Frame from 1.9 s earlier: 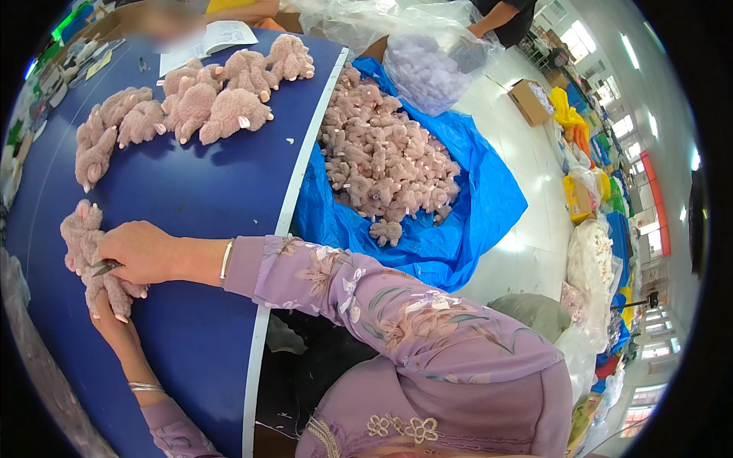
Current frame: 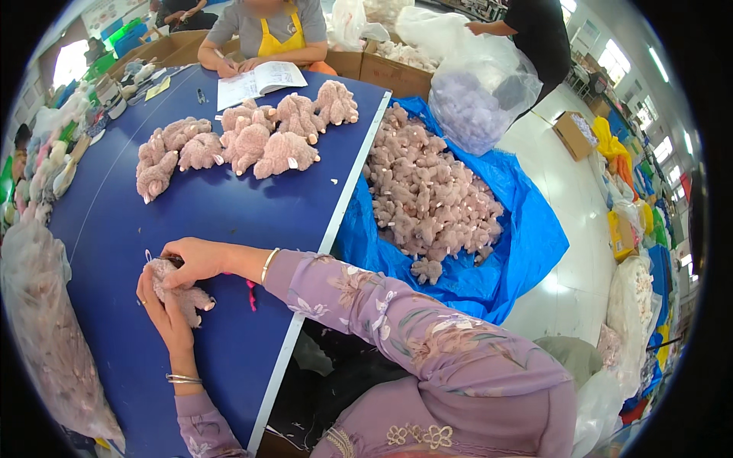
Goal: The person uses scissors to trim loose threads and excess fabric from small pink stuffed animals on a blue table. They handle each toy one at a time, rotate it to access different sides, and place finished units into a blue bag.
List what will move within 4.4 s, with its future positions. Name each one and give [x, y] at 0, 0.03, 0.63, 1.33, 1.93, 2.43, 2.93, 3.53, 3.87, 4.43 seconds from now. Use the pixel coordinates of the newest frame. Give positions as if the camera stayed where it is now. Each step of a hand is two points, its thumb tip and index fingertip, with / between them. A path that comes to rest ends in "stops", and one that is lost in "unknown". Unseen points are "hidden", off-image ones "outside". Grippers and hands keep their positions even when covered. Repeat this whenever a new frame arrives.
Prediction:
small black thread scissors with pink cord: [173, 260] [172, 255] [171, 251] [172, 248] [183, 220] [255, 208] [528, 149] [562, 102] [562, 97] [632, 115]
small pink plush animal: [178, 291] [177, 290] [182, 300] [183, 297] [184, 275] [236, 266] [497, 159] [550, 131] [549, 125] [609, 102]
left hand: [164, 289]/[143, 269] [162, 293]/[143, 272] [162, 302]/[163, 288] [162, 300]/[167, 290] [153, 295]/[157, 292] [157, 292]/[163, 290] [156, 285]/[161, 283] [152, 294]/[156, 291] [152, 292]/[156, 289] [166, 292]/[171, 291]
right hand: [168, 277]/[166, 267] [170, 276]/[168, 268] [167, 272]/[171, 271] [166, 266]/[170, 265] [174, 237]/[176, 244] [239, 221]/[238, 225] [520, 146]/[517, 144] [561, 112]/[562, 108] [560, 103]/[559, 102] [622, 98]/[616, 94]

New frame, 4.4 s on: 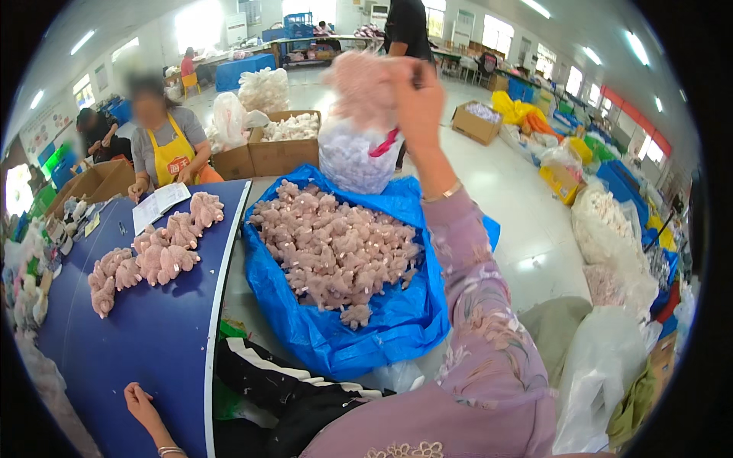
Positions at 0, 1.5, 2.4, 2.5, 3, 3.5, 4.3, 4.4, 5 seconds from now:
small black thread scissors with pink cord: [417, 76] [281, 150] [304, 125] [321, 111] [323, 114] hidden hidden hidden [455, 87]
small pink plush animal: [365, 89] [240, 193] [296, 163] [310, 144] [313, 147] [396, 179] [423, 62] [425, 68] [440, 107]
left hand: [133, 383]/[137, 383] [218, 209]/[214, 173] [244, 318]/[247, 312] [247, 321]/[251, 316] [247, 322]/[251, 317] [242, 323]/[246, 319] [233, 323]/[237, 320] stops
right hand: [390, 71]/[391, 72] [257, 163]/[258, 157] [297, 138]/[309, 117] [308, 125]/[325, 109] [318, 127]/[328, 125] [375, 137]/[385, 140] [424, 72]/[430, 75] [429, 64]/[436, 66] [440, 101]/[443, 101]

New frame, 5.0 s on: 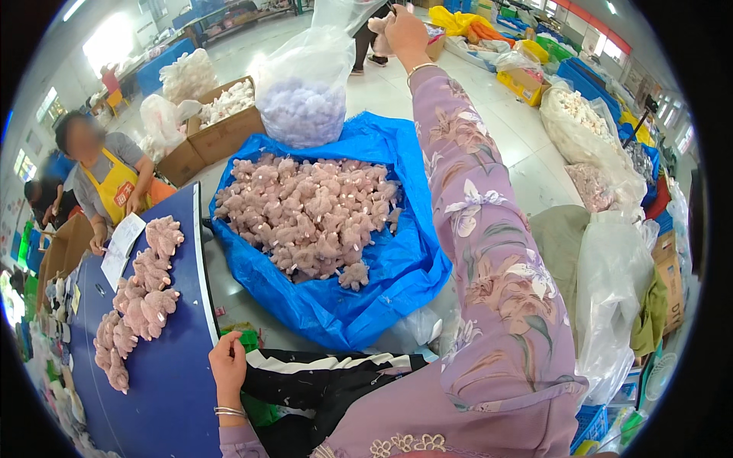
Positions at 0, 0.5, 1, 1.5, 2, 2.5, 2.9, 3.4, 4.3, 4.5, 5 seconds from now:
small black thread scissors with pink cord: [394, 9] [511, 108] [577, 215] [600, 283] [605, 74] [553, 15] [557, 55] [577, 114] [461, 54] [439, 45] [417, 68]
small pink plush animal: [381, 34] [371, 215] hidden hidden hidden hidden hidden hidden hidden hidden hidden
large empty clear plastic bag: [613, 286] [613, 286] [613, 286] [622, 304] [644, 195] [500, 64] [496, 116] [547, 172] [454, 134] [422, 106] [413, 144]
left hand: [236, 342]/[239, 338] [239, 342]/[240, 337] [242, 343]/[244, 339] [247, 335]/[248, 331] [239, 338]/[240, 335] [243, 341]/[244, 338] [195, 269]/[187, 248] [103, 175]/[100, 162] [122, 183]/[112, 167] [123, 196]/[113, 183] [127, 213]/[120, 197]
right hand: [381, 27]/[384, 27] [376, 202]/[378, 204] [439, 176]/[439, 178] [593, 280]/[596, 282] [597, 73]/[596, 79] [546, 8]/[547, 16] [551, 52]/[553, 60] [569, 110]/[571, 118] [455, 57]/[455, 63] [431, 46]/[434, 51] [414, 74]/[414, 78]

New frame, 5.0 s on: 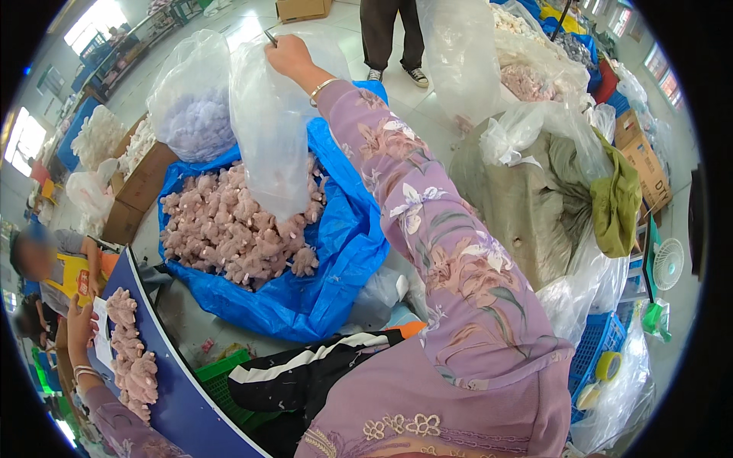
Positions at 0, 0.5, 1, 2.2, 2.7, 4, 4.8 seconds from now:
small black thread scissors with pink cord: [271, 39] [297, 22] [296, 5] [234, 56] hidden [260, 117] [281, 219]
large empty clear plastic bag: [275, 126] [287, 95] [294, 60] [161, 220] [101, 268] [150, 289] [167, 227]
left hand: [86, 304]/[76, 293] [102, 304]/[90, 290] [106, 313]/[93, 298] [211, 298]/[193, 281] [207, 287]/[216, 268] [74, 281]/[80, 267] [48, 263]/[43, 244]
right hand: [268, 47]/[273, 50] [293, 26]/[298, 29] [293, 11]/[296, 14] [214, 71]/[219, 77] [211, 42]/[208, 49] [246, 128]/[252, 133] [275, 227]/[275, 228]

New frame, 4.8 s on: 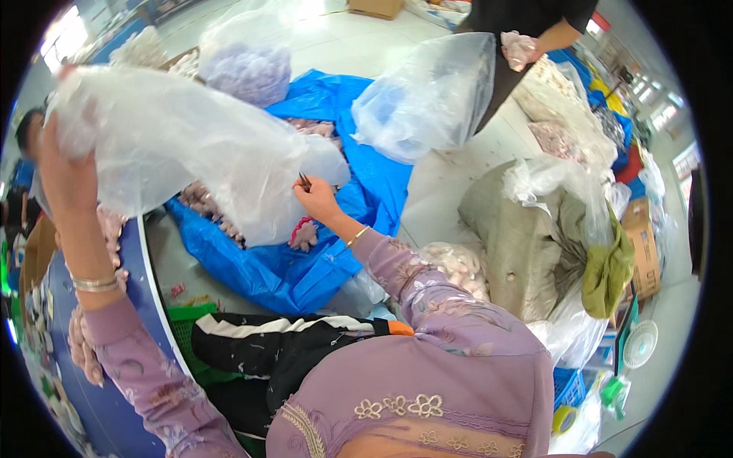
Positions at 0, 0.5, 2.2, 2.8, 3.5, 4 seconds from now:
large empty clear plastic bag: [200, 143] [301, 213] [501, 190] [415, 143] stops
left hand: [63, 129]/[66, 111] [242, 268]/[237, 267] [171, 279]/[178, 276] [171, 334]/[178, 333] [174, 338]/[182, 340] [174, 342]/[183, 348]
right hand: [296, 187]/[296, 189] [386, 103]/[387, 98] [583, 130]/[590, 141] [411, 114]/[413, 115] [199, 149]/[202, 143] [307, 178]/[306, 177]

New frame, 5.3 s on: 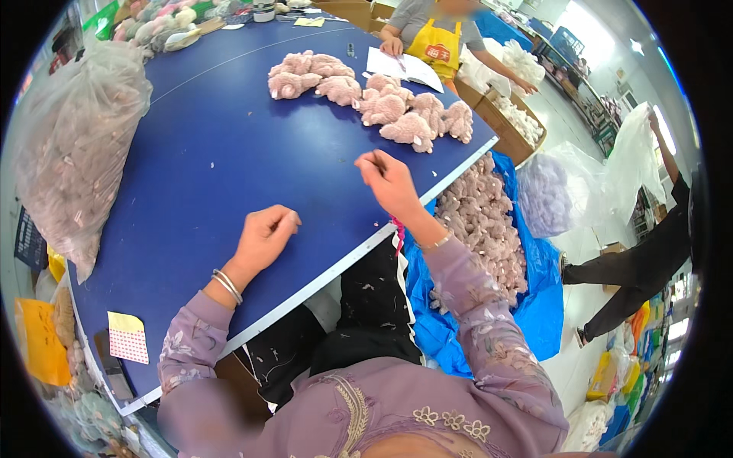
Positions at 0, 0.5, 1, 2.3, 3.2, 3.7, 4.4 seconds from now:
small black thread scissors with pink cord: [379, 165] [289, 134] [311, 147] [328, 141] [421, 177] [311, 225] hidden
small pink plush animal: [292, 85] [292, 85] [292, 85] [317, 138] [386, 147] [284, 187] [303, 207]
small pink plush animal: [291, 65] [291, 65] [291, 65] [308, 109] [326, 154] stops
left hand: [291, 215]/[294, 225] [229, 175]/[235, 182] [229, 66]/[232, 64] [301, 128]/[293, 107] [302, 209]/[289, 175] [266, 201]/[268, 191] [300, 249]/[287, 192]
right hand: [365, 161]/[363, 168] [280, 135]/[281, 144] [301, 149]/[303, 155] [313, 145]/[321, 144] [398, 163]/[392, 169] [302, 223]/[296, 213] [326, 189]/[320, 197]

